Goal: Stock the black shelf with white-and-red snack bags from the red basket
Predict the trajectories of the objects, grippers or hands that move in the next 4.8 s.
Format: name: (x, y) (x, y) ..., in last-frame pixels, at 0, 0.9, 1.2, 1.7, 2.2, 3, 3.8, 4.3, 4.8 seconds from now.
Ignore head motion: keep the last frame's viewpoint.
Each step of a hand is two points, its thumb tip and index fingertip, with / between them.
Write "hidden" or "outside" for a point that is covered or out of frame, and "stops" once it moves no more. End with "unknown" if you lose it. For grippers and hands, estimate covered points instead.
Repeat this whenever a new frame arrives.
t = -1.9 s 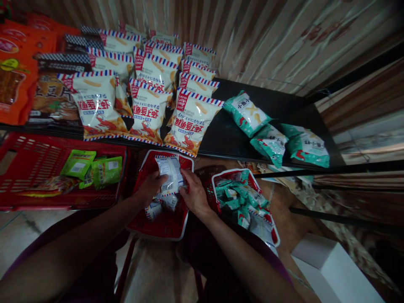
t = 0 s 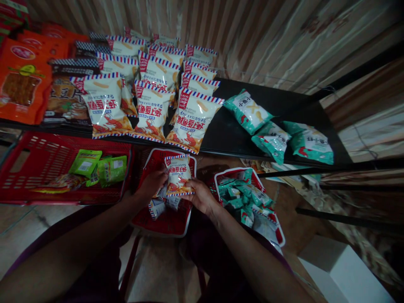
white-and-red snack bag: (179, 175) (194, 205) (206, 193) (225, 178) (214, 178) (213, 164) (219, 165) (245, 87) (227, 84)
teal-and-white snack bag: (247, 111) (247, 111) (247, 111) (247, 111) (251, 108) (280, 110) stops
teal-and-white snack bag: (271, 141) (271, 141) (271, 141) (271, 141) (283, 134) (304, 136) stops
teal-and-white snack bag: (310, 144) (310, 144) (310, 144) (310, 144) (314, 142) (346, 149) stops
left hand: (171, 176)/(171, 178) (201, 221)/(195, 212) (218, 211)/(211, 203) (234, 185)/(228, 180) (222, 180)/(215, 177) (222, 176)/(216, 171) (219, 193)/(213, 170) (250, 131)/(247, 105) (237, 111)/(235, 92)
right hand: (185, 186)/(185, 181) (208, 225)/(197, 212) (229, 218)/(214, 203) (274, 190)/(259, 178) (238, 129)/(233, 117) (248, 174)/(242, 161) (245, 186)/(237, 172) unknown

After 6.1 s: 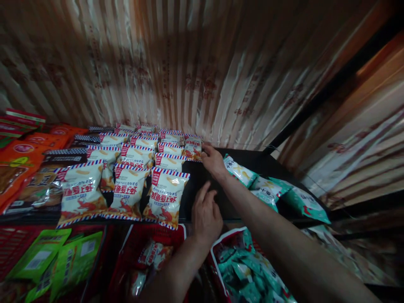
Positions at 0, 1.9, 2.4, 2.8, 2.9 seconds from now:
small red basket with white handles: (148, 261) (155, 280) (151, 284) (153, 272) (152, 272)
left hand: (211, 206)/(219, 195) outside outside outside outside

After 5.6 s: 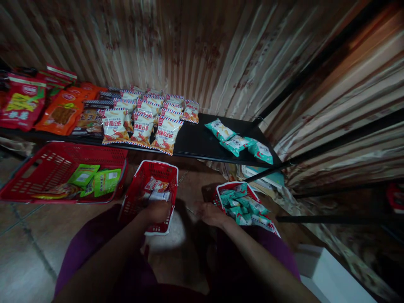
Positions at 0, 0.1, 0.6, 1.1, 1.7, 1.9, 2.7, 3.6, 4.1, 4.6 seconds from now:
white-and-red snack bag: (159, 196) (159, 196) (159, 196) (159, 196) (159, 196) (159, 196) (190, 193) (195, 183) (193, 173) (189, 175)
small red basket with white handles: hidden hidden (150, 193) (174, 194) (184, 189) (184, 188) stops

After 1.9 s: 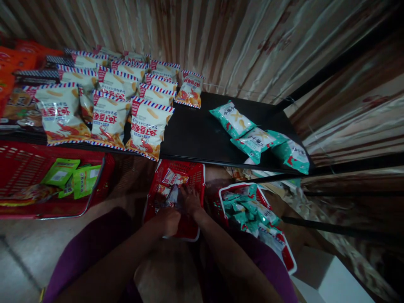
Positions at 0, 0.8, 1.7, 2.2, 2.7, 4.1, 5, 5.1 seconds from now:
white-and-red snack bag: (175, 196) (179, 203) (183, 197) (182, 183) (177, 186) (185, 191) (189, 205) (189, 205)
left hand: (173, 226)/(175, 226) (178, 208)/(184, 195) unknown
right hand: (183, 201)/(181, 187) (183, 206)/(183, 196) (199, 181)/(197, 180) (197, 178)/(200, 178) (195, 192)/(194, 191) (200, 198)/(201, 196) (197, 190)/(196, 189) (197, 189)/(196, 189)

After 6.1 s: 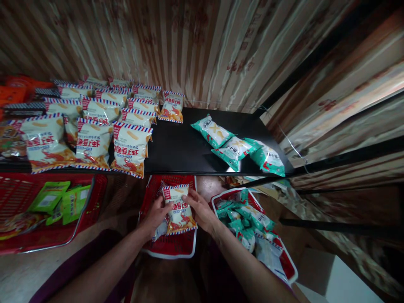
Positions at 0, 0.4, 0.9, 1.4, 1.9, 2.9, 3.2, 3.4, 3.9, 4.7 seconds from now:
white-and-red snack bag: (179, 209) (178, 205) (174, 201) (177, 198) (177, 196) (172, 192) (171, 194) (167, 193) stops
left hand: (176, 203)/(174, 199) (175, 200)/(173, 196) (173, 201)/(169, 195) (175, 205)/(173, 197) (174, 204)/(173, 195) (173, 200)/(172, 194) (172, 198)/(170, 195) (170, 196)/(166, 195) (170, 198)/(167, 195) (171, 200)/(168, 194)
right hand: (183, 197)/(182, 192) (181, 198)/(180, 191) (180, 203)/(179, 187) (181, 201)/(182, 186) (181, 202)/(182, 185) (180, 207)/(181, 197) (179, 207)/(181, 199) (176, 206)/(182, 203) (172, 211)/(175, 210) (186, 196)/(187, 200)

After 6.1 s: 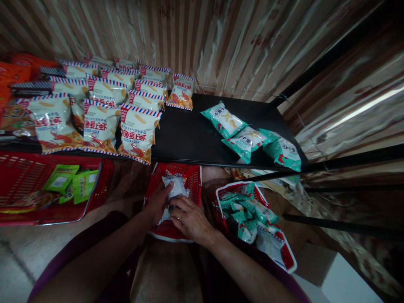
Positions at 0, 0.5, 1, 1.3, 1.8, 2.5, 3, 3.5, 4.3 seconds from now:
left hand: (174, 183)/(174, 182) (168, 179)/(168, 175) (164, 176)/(166, 176) (164, 177)/(163, 176) (167, 177)/(164, 175) (165, 179)/(164, 179) (182, 194)/(180, 186) (182, 196)/(179, 188) (178, 189)/(174, 182)
right hand: (171, 217)/(170, 220) (187, 188)/(188, 188) (182, 199)/(186, 192) (185, 197)/(189, 191) (187, 195)/(191, 191) (189, 193)/(192, 191) (187, 192)/(191, 191) (187, 192)/(191, 191) (187, 189)/(187, 190)

